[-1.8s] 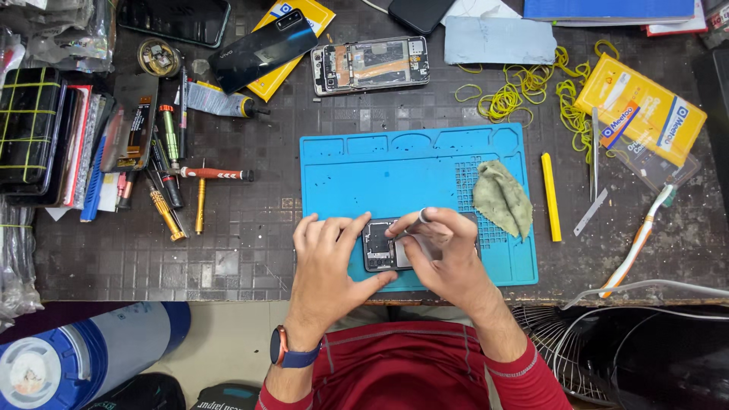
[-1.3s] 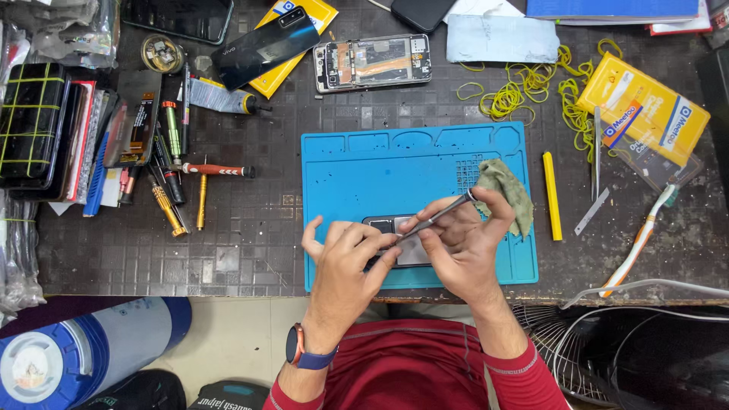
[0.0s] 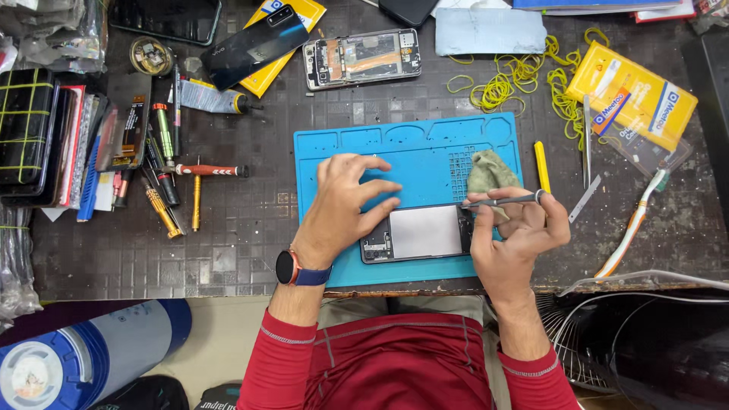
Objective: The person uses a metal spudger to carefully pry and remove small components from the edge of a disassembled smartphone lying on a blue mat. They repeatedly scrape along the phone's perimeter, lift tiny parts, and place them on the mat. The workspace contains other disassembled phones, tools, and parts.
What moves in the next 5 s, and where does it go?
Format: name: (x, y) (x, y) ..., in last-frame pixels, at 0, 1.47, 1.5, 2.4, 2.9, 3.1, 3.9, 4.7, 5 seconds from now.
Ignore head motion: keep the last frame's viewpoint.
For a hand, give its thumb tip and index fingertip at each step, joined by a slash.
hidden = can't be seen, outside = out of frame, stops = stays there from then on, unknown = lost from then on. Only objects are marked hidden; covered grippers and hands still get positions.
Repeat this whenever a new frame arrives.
slim grey metal screwdriver: (501, 200) (478, 197) stops
left hand: (394, 205)/(395, 191) (399, 218)/(398, 209) (399, 217)/(398, 208) (399, 218)/(399, 209) (399, 217)/(398, 208) (400, 218)/(399, 208) (422, 264)/(421, 207) stops
right hand: (484, 206)/(534, 195) (468, 206)/(495, 182) (468, 207)/(494, 182) (483, 200)/(516, 174) (475, 204)/(505, 176) (477, 202)/(512, 173) (475, 201)/(501, 175) stops

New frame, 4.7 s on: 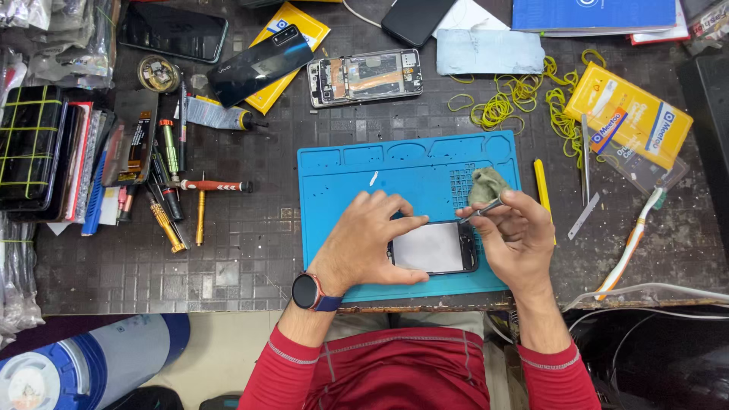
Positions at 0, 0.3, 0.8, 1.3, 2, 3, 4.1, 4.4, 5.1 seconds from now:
slim grey metal screwdriver: (481, 211) (483, 214) (479, 213) (483, 214) (486, 213) (484, 212) (498, 207) (513, 211) (509, 215)
right hand: (476, 219)/(505, 192) (480, 219)/(508, 194) (472, 221)/(503, 192) (481, 221)/(513, 199) (477, 218)/(513, 193) (467, 224)/(503, 198) (478, 218)/(525, 192) (491, 219)/(545, 191) (489, 222)/(540, 195)

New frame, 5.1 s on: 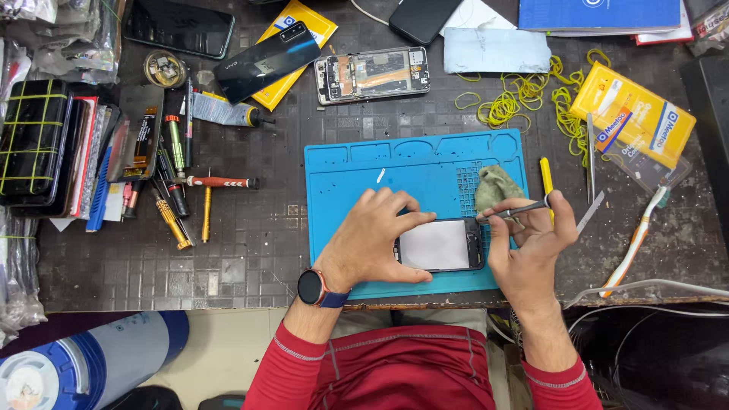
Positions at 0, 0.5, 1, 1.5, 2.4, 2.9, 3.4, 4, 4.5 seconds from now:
right hand: (495, 218)/(548, 191) (487, 219)/(530, 200) (493, 220)/(530, 191) (494, 219)/(531, 198) (496, 216)/(541, 191) (499, 216)/(541, 198) (503, 223)/(545, 204) (503, 215)/(543, 191) (498, 217)/(547, 195)

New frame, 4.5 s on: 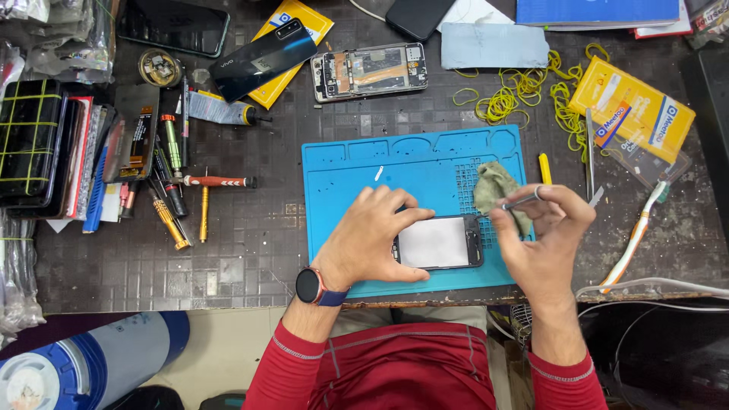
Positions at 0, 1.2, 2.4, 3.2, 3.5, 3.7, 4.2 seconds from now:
slim grey metal screwdriver: (513, 203) (519, 205) (519, 221) (519, 223) (505, 225) (499, 223) (496, 221)
left hand: (424, 279)/(430, 216) (424, 280)/(431, 216) (388, 192)/(382, 187) (355, 174)/(351, 162) (358, 177)/(353, 161) (390, 198)/(382, 176) (410, 225)/(409, 221)
right hand: (496, 213)/(546, 191) (504, 212)/(555, 197) (502, 225)/(553, 215) (499, 228)/(551, 218) (495, 228)/(534, 221) (483, 228)/(525, 219) (487, 230)/(522, 212)

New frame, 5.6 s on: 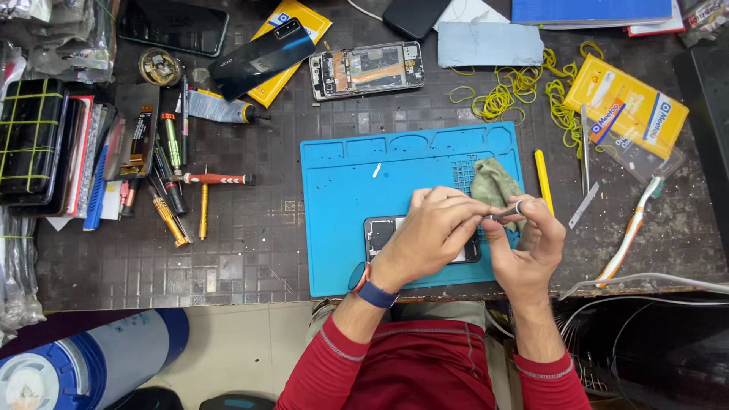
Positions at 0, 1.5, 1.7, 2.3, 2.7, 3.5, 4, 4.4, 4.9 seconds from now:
left hand: (479, 223)/(492, 211) (489, 226)/(484, 212) (487, 236)/(493, 208) (487, 228)/(484, 210) (482, 229)/(488, 212) (458, 215)/(478, 203) stops
right hand: (484, 222)/(524, 207) (489, 223)/(521, 202) (499, 216)/(530, 193) (488, 221)/(522, 210) (498, 219)/(529, 201) (498, 219)/(531, 208) (510, 214)/(539, 205) (511, 215)/(540, 204) (494, 224)/(550, 191)

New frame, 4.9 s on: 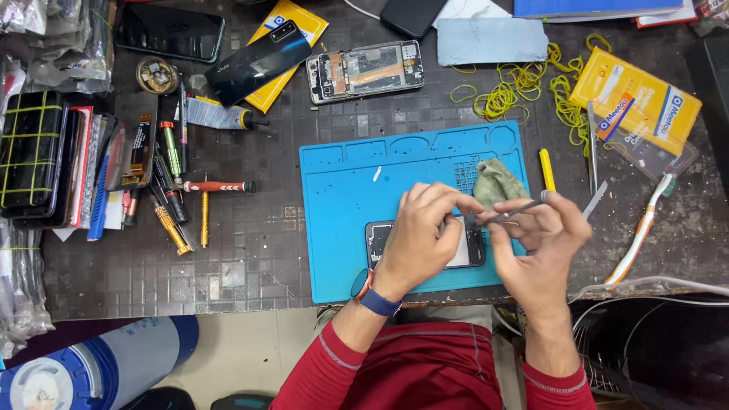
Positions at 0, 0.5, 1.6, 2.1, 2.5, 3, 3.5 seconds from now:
slim grey metal screwdriver: (510, 212) (546, 210) (518, 225) (500, 225) (510, 222) stops
left hand: (451, 221)/(476, 210) (486, 232)/(481, 223) (466, 219)/(469, 209) (463, 216)/(467, 207) stops
right hand: (494, 228)/(549, 195) (519, 211)/(607, 200) (495, 233)/(554, 216) (491, 233)/(521, 217) (487, 239)/(539, 215) (496, 234)/(533, 217) (501, 233)/(542, 216)

